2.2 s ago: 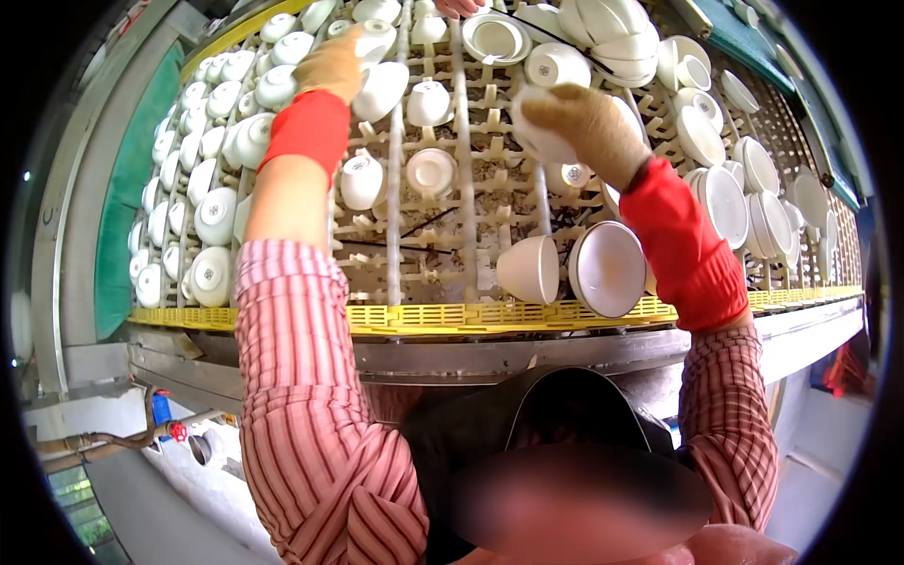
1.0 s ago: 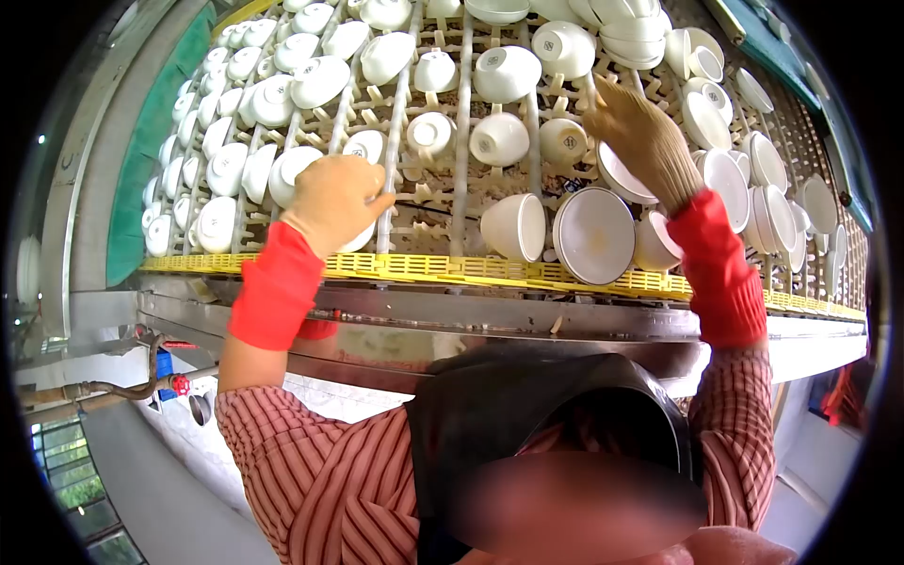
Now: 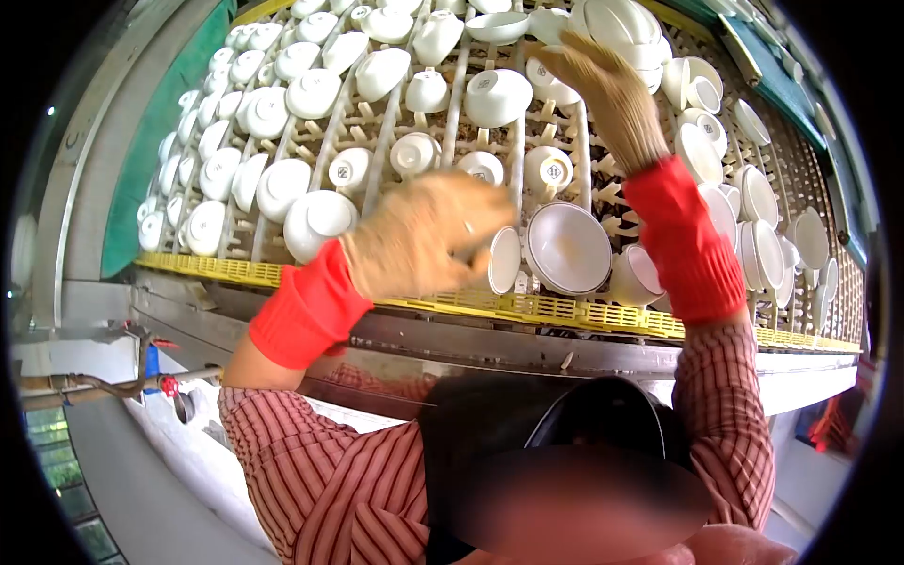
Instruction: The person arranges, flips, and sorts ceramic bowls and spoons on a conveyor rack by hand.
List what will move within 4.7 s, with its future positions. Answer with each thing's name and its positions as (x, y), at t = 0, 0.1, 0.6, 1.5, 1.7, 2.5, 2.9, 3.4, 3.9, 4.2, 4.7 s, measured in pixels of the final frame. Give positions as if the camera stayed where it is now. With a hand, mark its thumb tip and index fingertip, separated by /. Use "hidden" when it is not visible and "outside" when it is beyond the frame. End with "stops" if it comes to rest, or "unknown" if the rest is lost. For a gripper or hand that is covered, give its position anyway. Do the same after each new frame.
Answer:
white ceramic cup: (497, 260) (498, 275) (466, 233) (366, 175) (338, 104) hidden hidden hidden hidden hidden hidden
large white bowl: (568, 247) (568, 247) (568, 247) (568, 247) (568, 247) (568, 247) (582, 247) (473, 229) (487, 227) stops
white ceramic cup: (636, 274) (636, 274) (636, 274) (636, 274) (636, 274) (636, 274) (636, 274) (636, 274) (636, 274) (640, 275) (612, 213)
white ceramic bowl: (718, 216) (718, 216) (713, 223) (620, 138) stops
white ceramic bowl: hidden hidden hidden (691, 231) (685, 222) (422, 190) stops
white ceramic bowl: hidden hidden hidden hidden hidden hidden (698, 217) (699, 218) (656, 292) (656, 292) (599, 265)
large white bowl: hidden hidden hidden hidden hidden hidden hidden (769, 253) (769, 253) (772, 260) (779, 270)
left hand: (479, 255)/(500, 211) (502, 297)/(521, 247) (470, 276)/(433, 239) (366, 169)/(381, 125) (322, 121)/(324, 85) (326, 97)/(322, 91) (580, 298)/(574, 246) (459, 213)/(424, 194) (467, 181)/(434, 140) (647, 285)/(672, 269) (630, 188)/(615, 169)
right hand: (562, 74)/(547, 46) (610, 133)/(609, 90) (677, 264)/(689, 240) (693, 179)/(687, 150) (676, 241)/(681, 199) (609, 188)/(595, 142) (692, 221)/(700, 181) (680, 242)/(686, 228) (673, 222)/(648, 190) (744, 243)/(760, 204) (762, 290)/(760, 284)

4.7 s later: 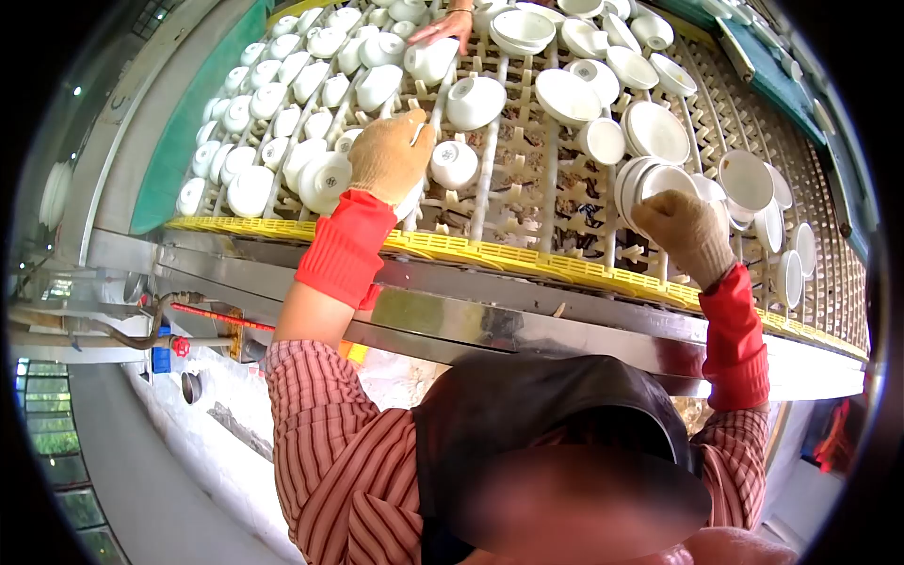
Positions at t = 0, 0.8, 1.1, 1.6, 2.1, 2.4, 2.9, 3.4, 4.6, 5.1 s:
white ceramic bowl: (407, 195) (390, 186) (390, 186) (390, 186) (390, 186) (390, 186) (390, 186) (390, 186) (390, 186) hidden
large white bowl: (664, 195) (552, 113) (511, 172) stops
white ceramic bowl: hidden (689, 232) (632, 93) (490, 102) (490, 102) (490, 102) (490, 102) (490, 102) hidden hidden
large white bowl: (636, 191) (636, 191) (636, 191) (642, 179) (470, 70) (414, 85) (438, 85) (438, 85) hidden hidden
white ceramic bowl: (657, 133) (657, 133) (657, 135) (656, 139) (656, 143) (628, 90) (534, 122) (534, 122) (534, 122) hidden
white ceramic bowl: hidden hidden hidden hidden hidden hidden hidden hidden (677, 146) (633, 201)
left hand: (433, 131)/(423, 120) (565, 79)/(559, 94) (522, 117)/(500, 110) (622, 208)/(618, 188) (470, 63)/(452, 41) (412, 85)/(380, 86) (585, 204)/(574, 160) (643, 225)/(627, 208) (649, 170)/(649, 154) (631, 144)/(613, 135)
right hand: (636, 217)/(646, 216) (685, 222)/(685, 225) (637, 115)/(650, 71) (626, 128)/(638, 121) (660, 135)/(658, 129) (631, 96)/(634, 63) (593, 170)/(604, 126) (599, 131)/(605, 126) (783, 221)/(789, 199) (722, 203)/(736, 182)

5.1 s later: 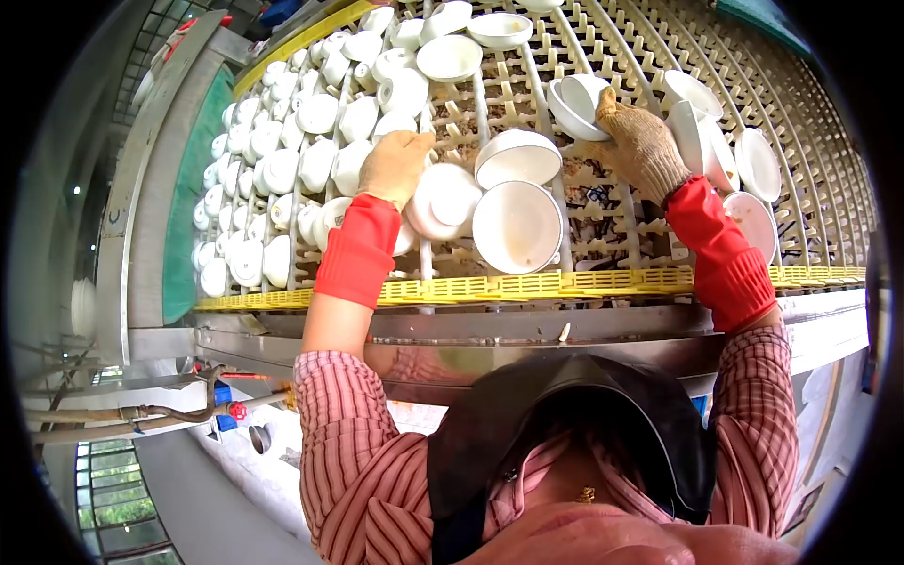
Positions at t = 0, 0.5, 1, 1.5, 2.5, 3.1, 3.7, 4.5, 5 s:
stained white bowl: (516, 226) (516, 226) (516, 226) (516, 226) (516, 226) (514, 216) (449, 209) stops
shallow white dish: (576, 113) (577, 119) (578, 118) (575, 121) (580, 127) (580, 127) (596, 127) (593, 139) (569, 118)
small white cup: (585, 96) (594, 108) (595, 106) (587, 113) (583, 117) (583, 117) (593, 114) (597, 217) (597, 217)
large white bowl: (689, 138) (689, 138) (689, 138) (689, 138) (696, 164) (665, 170) stops
white ceramic bowl: (692, 93) (692, 93) (692, 93) (692, 93) (692, 93) (692, 93) (694, 89) (670, 77) (657, 106)
left hand: (432, 140)/(419, 139) (427, 87)/(397, 64) (377, 45)/(370, 43) (462, 92)/(458, 58) (505, 195)/(484, 179) (518, 193)/(511, 195) (606, 113)/(594, 97) (613, 177)/(589, 142) (585, 136)/(568, 128)
right hand: (589, 143)/(604, 106) (591, 155)/(605, 138) (586, 156)/(604, 143) (584, 159)/(597, 144) (692, 133)/(692, 103) (599, 95)/(599, 81) (651, 94)/(655, 99) (654, 97)/(666, 86) (668, 134)/(648, 97)

